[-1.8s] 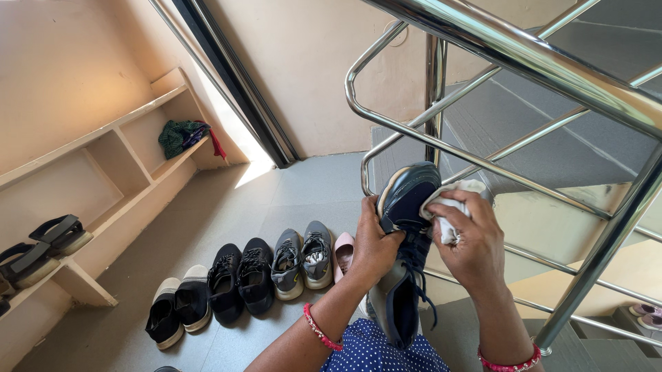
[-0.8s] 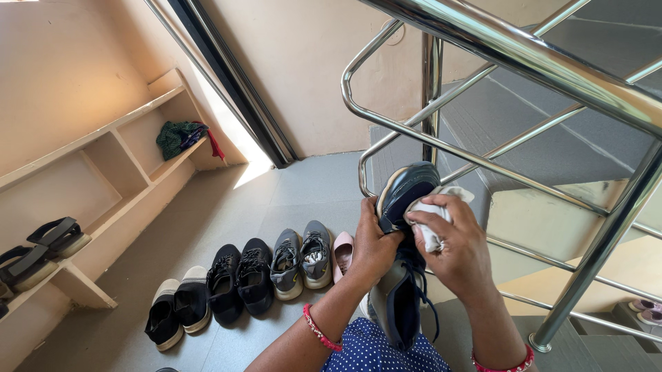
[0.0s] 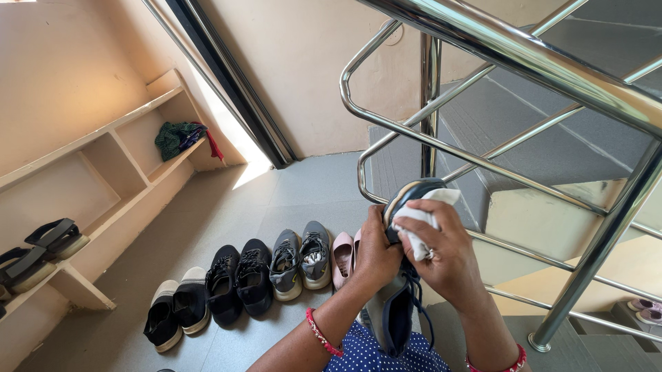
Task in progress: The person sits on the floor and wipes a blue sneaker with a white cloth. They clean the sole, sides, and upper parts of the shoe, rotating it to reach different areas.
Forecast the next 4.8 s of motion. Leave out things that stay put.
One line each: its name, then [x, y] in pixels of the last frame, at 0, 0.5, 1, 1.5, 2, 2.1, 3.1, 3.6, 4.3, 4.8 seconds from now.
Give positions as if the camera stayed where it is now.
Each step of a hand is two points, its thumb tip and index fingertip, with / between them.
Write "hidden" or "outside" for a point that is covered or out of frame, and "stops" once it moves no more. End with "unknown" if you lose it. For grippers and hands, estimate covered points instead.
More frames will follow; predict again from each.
navy blue lace-up sneaker: [401, 271] [398, 256] [393, 235] [401, 223] [394, 227] [391, 224] [357, 257] [355, 250] [364, 238] [367, 226]
white cloth: [422, 219] [449, 217] hidden hidden hidden hidden [387, 259] [388, 250] [383, 252] [395, 233]
left hand: [404, 242]/[389, 210] [397, 232]/[379, 203] [372, 206]/[365, 196] [352, 238]/[360, 236] [378, 269]/[374, 285] [380, 269]/[380, 276] [349, 269]/[348, 260] [347, 266]/[349, 258] [354, 257]/[352, 244] [361, 259]/[361, 252]
right hand: [400, 240]/[399, 221] [436, 225]/[431, 213] [416, 237]/[401, 235] [407, 236]/[406, 223] [392, 246]/[392, 242] [395, 245]/[392, 243] [389, 248]/[403, 237] [378, 250]/[394, 234] [389, 276]/[374, 245] [390, 261]/[377, 229]

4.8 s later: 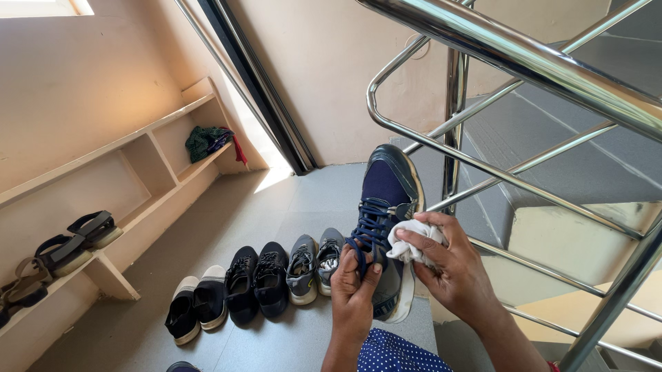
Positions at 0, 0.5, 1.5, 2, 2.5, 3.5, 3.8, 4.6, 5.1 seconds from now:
navy blue lace-up sneaker: [387, 232] [384, 228] [380, 233] [375, 233] [374, 233] [362, 232] [366, 232] [375, 238] [383, 240]
white cloth: [415, 241] [405, 251] [406, 250] [398, 261] [401, 260] [402, 270] [402, 268] [410, 257] [410, 248]
left hand: [379, 265]/[380, 258] [376, 266]/[374, 247] [376, 271]/[376, 257] [367, 268]/[366, 257] [363, 265]/[362, 254] [352, 266]/[347, 259] [354, 266]/[349, 258] [363, 269]/[358, 260] [377, 272]/[375, 260]
right hand: [409, 268]/[397, 236] [406, 275]/[397, 242] [402, 273]/[391, 243] [401, 288]/[381, 259] [406, 284]/[385, 257] [413, 295]/[384, 270] [410, 294]/[385, 266] [409, 280]/[390, 250] [406, 272]/[391, 243]

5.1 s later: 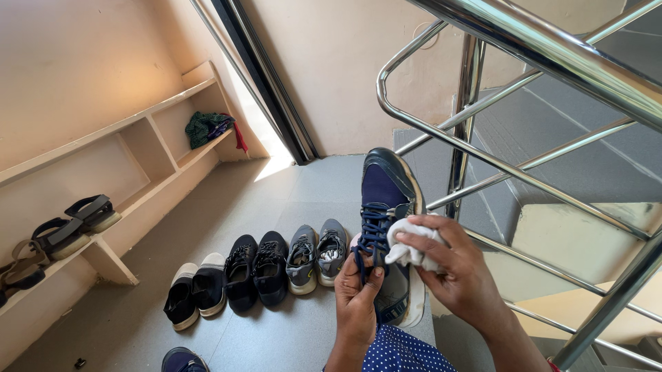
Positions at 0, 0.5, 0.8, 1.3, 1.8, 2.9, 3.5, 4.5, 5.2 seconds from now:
navy blue lace-up sneaker: [387, 235] [388, 234] [376, 233] [374, 237] [364, 236] [321, 233] [307, 236] [337, 222] [351, 213]
white cloth: [415, 244] [405, 254] [434, 248] [458, 253] [399, 260] [350, 250] [331, 253] [361, 232] [377, 227]
left hand: [380, 267]/[379, 255] [377, 266]/[374, 250] [358, 259]/[350, 247] [358, 260]/[350, 247] [369, 267]/[363, 255] [330, 262]/[328, 256] [313, 263]/[307, 254] [332, 247]/[330, 236] [339, 236]/[340, 229]
right hand: [411, 267]/[396, 238] [409, 277]/[388, 252] [431, 265]/[422, 237] [458, 228]/[454, 210] [407, 235]/[416, 236] [346, 249]/[353, 237] [349, 245]/[342, 244] [354, 246]/[358, 231] [377, 255]/[359, 231]

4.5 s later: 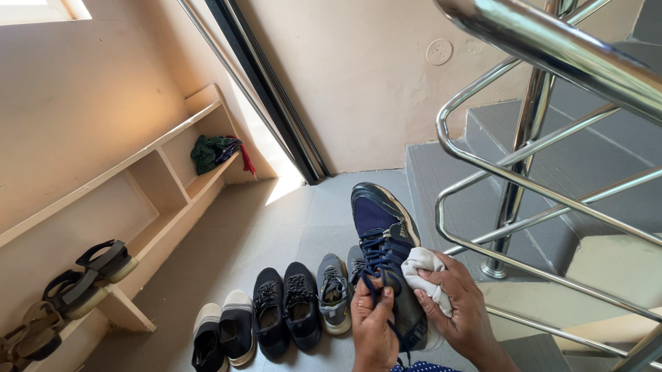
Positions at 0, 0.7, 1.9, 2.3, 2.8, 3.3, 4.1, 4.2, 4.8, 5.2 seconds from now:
navy blue lace-up sneaker: [389, 260] [411, 254] [399, 250] [401, 254] [404, 253] [393, 253] [405, 257] stops
white cloth: [426, 276] [445, 271] [431, 270] [436, 269] [440, 272] [445, 280] [450, 268] [444, 278] [438, 261] [437, 254]
left hand: [387, 289]/[384, 278] [400, 281]/[400, 273] [391, 282]/[389, 272] [394, 282]/[391, 274] [392, 283]/[389, 272] [383, 284]/[378, 272] [395, 288]/[391, 280] [395, 288]/[392, 280] [399, 290]/[396, 283] [401, 293]/[399, 284]
right hand: [419, 293]/[422, 275] [447, 302]/[428, 278] [425, 296]/[417, 271] [428, 291]/[420, 266] [430, 296]/[425, 274] [438, 303]/[430, 280] [434, 287]/[436, 266] [432, 297]/[429, 275] [428, 287]/[425, 263] [430, 279]/[425, 254]

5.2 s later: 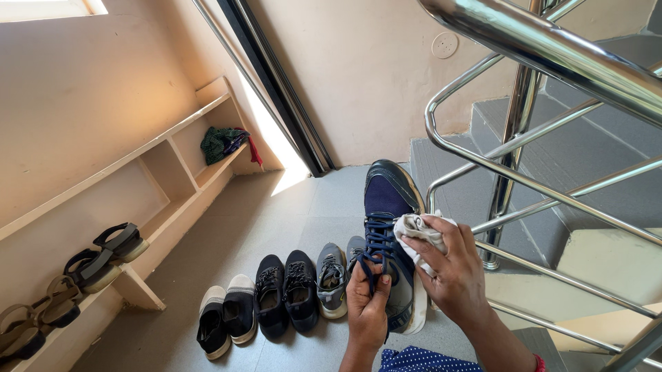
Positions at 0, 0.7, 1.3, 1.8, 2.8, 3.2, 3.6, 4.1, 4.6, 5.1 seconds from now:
navy blue lace-up sneaker: [391, 244] [385, 243] [391, 243] [389, 244] [393, 249] [390, 248] [394, 251] [396, 253] [389, 250] [373, 243]
white cloth: [420, 239] [426, 248] [438, 232] [429, 231] [436, 237] [439, 241] [437, 233] [439, 235] [431, 234] [420, 242]
left hand: [386, 276]/[385, 266] [374, 273]/[374, 264] [380, 275]/[378, 267] [385, 280]/[383, 267] [384, 281]/[382, 272] [380, 280]/[379, 271] [386, 284]/[383, 275] [388, 286]/[386, 276] [382, 285]/[381, 273] [368, 277]/[366, 269]
right hand: [414, 263]/[409, 238] [416, 270]/[414, 248] [425, 251]/[426, 232] [419, 248]/[417, 228] [423, 258]/[422, 234] [423, 259]/[425, 239] [426, 255]/[425, 233] [426, 257]/[425, 235] [421, 256]/[417, 234] [411, 262]/[409, 240]

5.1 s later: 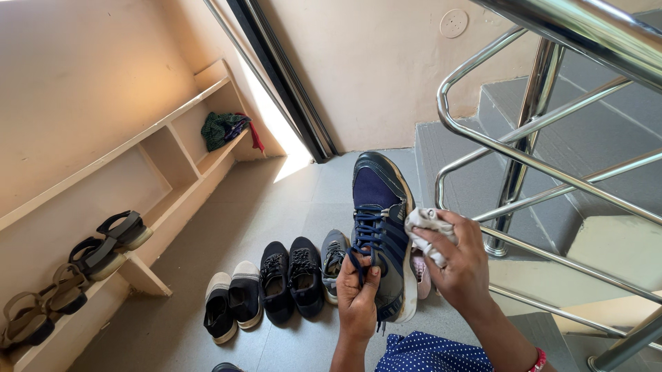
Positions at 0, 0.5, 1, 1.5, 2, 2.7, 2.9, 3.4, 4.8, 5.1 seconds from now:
navy blue lace-up sneaker: [381, 234] [385, 232] [387, 237] [363, 255] [357, 252] [362, 252] [364, 254] [364, 254] [380, 258] [381, 265]
white cloth: [429, 232] [416, 282] [413, 289] [410, 282] [417, 249] [429, 238] [433, 234] [430, 245] [458, 233] [464, 230]
left hand: [375, 268]/[374, 260] [382, 272]/[384, 267] [375, 267]/[364, 255] [354, 263]/[335, 242] [356, 271]/[340, 248] [362, 274]/[352, 249] [362, 275]/[354, 254] [363, 275]/[356, 255] [374, 282]/[377, 259] [373, 294]/[379, 268]
right hand: [419, 253]/[418, 231] [417, 259]/[416, 245] [401, 273]/[407, 257] [400, 274]/[402, 266] [414, 260]/[413, 231] [424, 259]/[424, 229] [427, 252]/[430, 226] [418, 263]/[425, 237] [442, 250]/[447, 223] [448, 247]/[454, 218]

